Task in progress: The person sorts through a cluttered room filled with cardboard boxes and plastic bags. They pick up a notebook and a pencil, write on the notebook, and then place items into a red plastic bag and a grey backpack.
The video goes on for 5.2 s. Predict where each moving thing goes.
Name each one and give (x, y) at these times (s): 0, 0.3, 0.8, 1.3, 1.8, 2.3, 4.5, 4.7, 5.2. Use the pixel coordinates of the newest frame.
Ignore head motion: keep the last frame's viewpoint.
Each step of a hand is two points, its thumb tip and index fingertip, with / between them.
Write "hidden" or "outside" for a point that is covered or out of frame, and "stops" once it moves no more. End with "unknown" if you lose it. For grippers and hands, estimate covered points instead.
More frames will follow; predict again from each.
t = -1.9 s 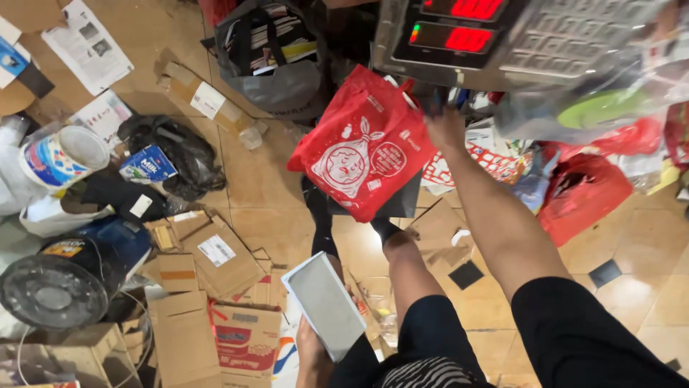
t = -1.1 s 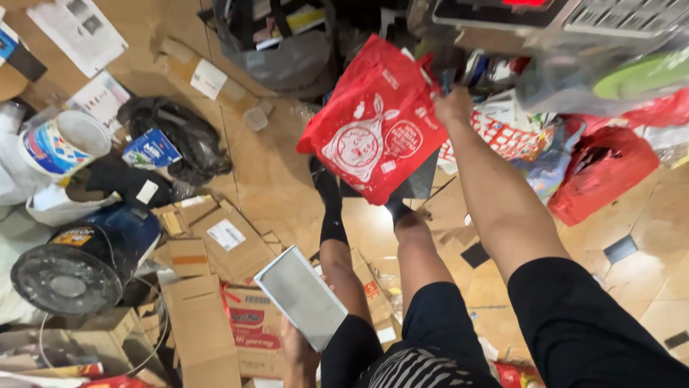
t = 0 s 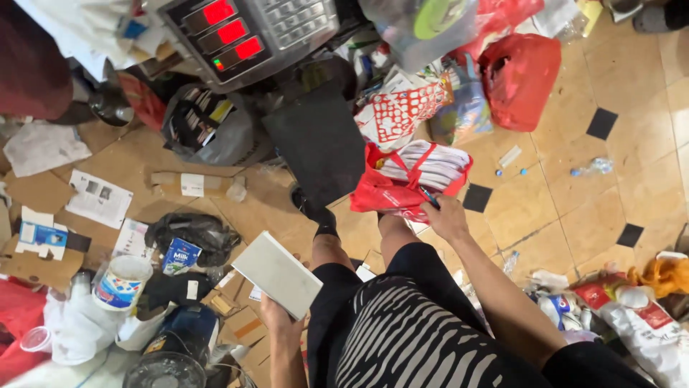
red printed tote bag: (411, 181) (426, 183) (435, 148) stops
grey tote bag of books: (208, 125) (208, 125) (208, 125) (208, 125) (208, 125) (208, 125) (215, 113) (205, 120) (66, 141)
small white notebook: (277, 275) (283, 270) (272, 267) (278, 260) (285, 281) (240, 258) (306, 261) (300, 259) (247, 244)
blue pen: (430, 197) (446, 194) (502, 141) (483, 193) (463, 243) (368, 203) (314, 139) (314, 147) (268, 158)
left hand: (269, 276)/(284, 257) (272, 270)/(287, 250) (264, 269)/(279, 249) (274, 266)/(292, 250) (277, 280)/(297, 262) (233, 259)/(250, 243) (303, 273)/(318, 265) (296, 256)/(310, 248) (241, 253)/(251, 243)
right hand: (420, 203)/(427, 205) (433, 201)/(440, 205) (486, 136)/(481, 136) (471, 204)/(467, 206) (454, 249)/(452, 252) (364, 207)/(362, 205) (304, 149)/(309, 144) (301, 161)/(306, 155) (255, 175)/(263, 170)

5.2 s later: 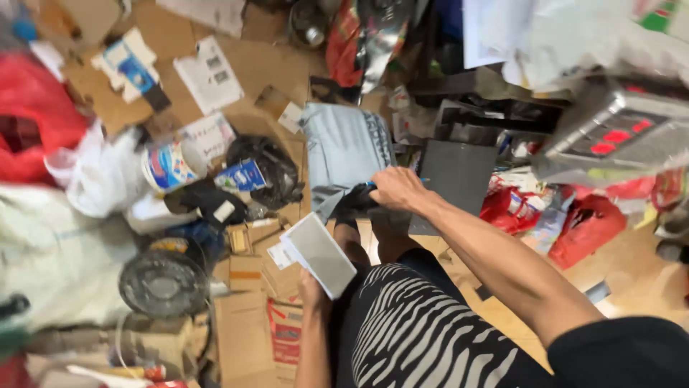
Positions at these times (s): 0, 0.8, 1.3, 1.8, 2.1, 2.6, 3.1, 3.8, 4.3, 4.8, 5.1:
grey tote bag of books: (347, 162) (515, 229) (516, 212) (513, 208) (503, 227) (499, 237) (502, 224) (533, 239) (533, 239) (524, 190) (535, 182)
small white notebook: (319, 254) (392, 228) (422, 215) (470, 204) (470, 205) (434, 219) (428, 218) (435, 234) (431, 245) (405, 237) (414, 240)
blue pen: (398, 183) hidden hidden (509, 215) (517, 221) (497, 247) (510, 246) (464, 255) (467, 286) (551, 180) (531, 168)
left hand: (311, 263)/(321, 254) (383, 229)/(389, 214) (418, 216)/(423, 210) (464, 202)/(458, 196) (465, 203)/(458, 196) (429, 215)/(430, 213) (422, 216)/(421, 217) (426, 232)/(443, 233) (424, 238)/(443, 244) (394, 231)/(408, 231) (406, 232)/(418, 231)
right hand: (377, 196)/(383, 191) (482, 257)/(482, 257) (488, 234)/(487, 233) (501, 219)/(498, 222) (507, 224)/(510, 223) (496, 245)/(495, 246) (504, 245)/(500, 246) (461, 266)/(459, 258) (466, 297)/(457, 272) (542, 187)/(548, 175) (530, 178)/(539, 163)

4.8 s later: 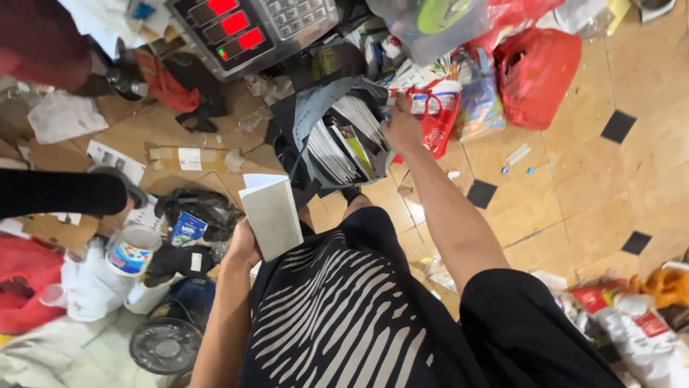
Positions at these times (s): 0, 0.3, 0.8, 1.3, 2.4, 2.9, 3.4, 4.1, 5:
grey tote bag of books: (341, 135) (349, 122) (355, 131) (353, 154) (343, 155) (356, 166) (273, 147) stops
small white notebook: (271, 216) (277, 215) (275, 203) (281, 194) (294, 175) (316, 182) (293, 175) (250, 185) (234, 204)
blue pen: (388, 114) (363, 113) (401, 134) (431, 138) hidden (446, 148) (451, 156) (453, 143) (401, 136)
left hand: (255, 213)/(274, 209) (262, 210)/(280, 206) (260, 203)/(276, 195) (268, 194)/(284, 188) (280, 174)/(298, 172) (301, 178)/(319, 177) (283, 175)/(305, 167) (240, 186)/(256, 170) (227, 202)/(245, 187)
right hand: (382, 124)/(384, 111) (366, 121)/(370, 105) (391, 131)/(390, 132) (421, 144)/(419, 148) (422, 137)/(413, 143) (421, 145)/(423, 138) (446, 149)/(446, 134) (441, 157)/(441, 146) (399, 154)/(396, 153)

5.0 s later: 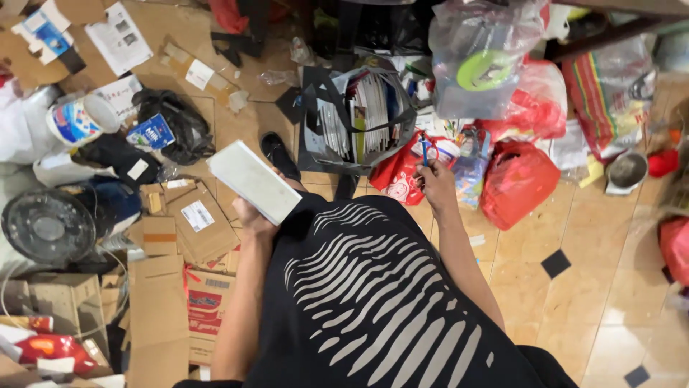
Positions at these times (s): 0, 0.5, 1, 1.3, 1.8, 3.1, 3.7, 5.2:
small white notebook: (254, 182) (282, 173) (283, 174) (274, 171) (254, 159) (238, 141) (236, 146) (243, 181)
blue pen: (425, 151) (399, 132) (323, 188) (320, 192) hidden hidden hidden hidden
green book with black spine: hidden hidden hidden hidden hidden outside outside (385, 133)
left hand: (248, 179)/(269, 167) (272, 169)/(302, 159) (268, 176)/(294, 171) (262, 173)/(288, 165) (243, 161)/(262, 151) (230, 139)/(250, 131) (222, 146)/(244, 140) (233, 182)/(252, 171)
right hand: (420, 167)/(416, 166) (398, 155)/(392, 144) (321, 197)/(315, 182) (366, 189)/(362, 180) (389, 165)/(386, 156) outside outside (389, 172)/(398, 157)

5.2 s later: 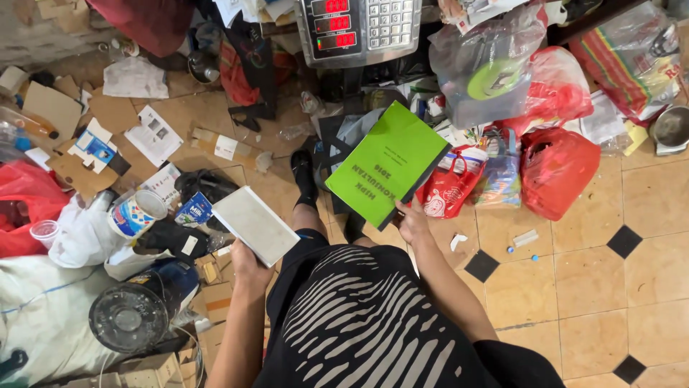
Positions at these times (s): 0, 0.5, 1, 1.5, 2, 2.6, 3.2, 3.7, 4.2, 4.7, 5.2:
small white notebook: (255, 225) (259, 231) (260, 236) (261, 239) (259, 239) (255, 239) (253, 235) (256, 227) (258, 226) (254, 217) (247, 219)
blue pen: hidden hidden hidden hidden hidden hidden hidden (307, 234) (307, 231) (306, 213) (297, 209)
green book with black spine: (389, 165) (395, 168) (394, 172) (394, 168) (394, 168) (394, 168) (373, 166) (342, 196) (359, 186) (372, 142) outside
left hand: (247, 227)/(262, 216) (250, 234)/(265, 222) (252, 238)/(268, 225) (252, 242)/(266, 230) (252, 241)/(268, 229) (249, 241)/(265, 228) (247, 236)/(264, 224) (247, 231)/(261, 218) (249, 228)/(262, 217) (242, 218)/(261, 199) (236, 220)/(249, 200)
right hand: (396, 202)/(404, 186) (395, 206)/(406, 201) (390, 215)/(415, 199) (407, 207)/(429, 199) (409, 211)/(414, 216) (387, 211)/(386, 214) (384, 223)/(382, 213) (366, 248)/(362, 236) (377, 237)/(373, 226) (397, 222)/(394, 205) (450, 41)/(453, 11)

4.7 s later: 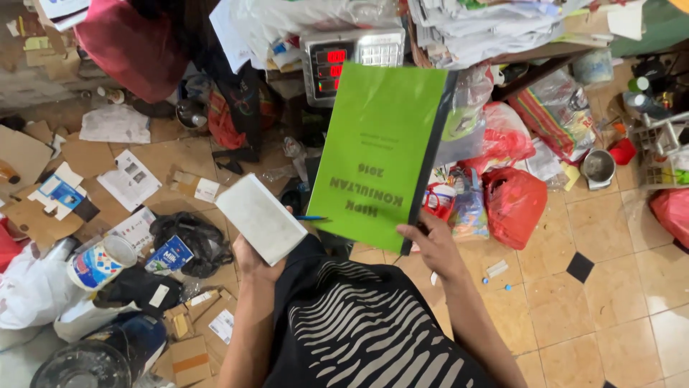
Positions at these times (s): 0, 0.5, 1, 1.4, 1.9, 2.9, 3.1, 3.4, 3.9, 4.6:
small white notebook: (261, 219) (252, 221) (235, 217) (246, 215) (234, 210) (231, 222) (242, 227) (269, 221) (324, 248) (291, 262)
blue pen: (311, 218) (302, 214) (282, 213) (292, 214) (281, 211) (283, 219) (295, 228) (317, 229) (362, 269) (385, 229)
green book with black spine: (379, 155) (454, 9) hidden hidden hidden hidden hidden hidden hidden hidden
left hand: (249, 218)/(269, 202) (241, 221)/(255, 202) (225, 217)/(239, 201) (234, 213)/(249, 199) (222, 208)/(237, 193) (220, 220)/(234, 201) (231, 227)/(247, 210) (258, 223)/(277, 210) (311, 247)/(335, 243) (280, 263)/(296, 252)
right hand: (402, 228)/(398, 213) (463, 66)/(466, 43) outside (514, 45)/(506, 40) (526, 76)/(522, 72) (469, 118)/(477, 107) (447, 216)/(447, 208) (437, 266)/(435, 261) (375, 256)/(364, 260) (394, 257)/(387, 252)

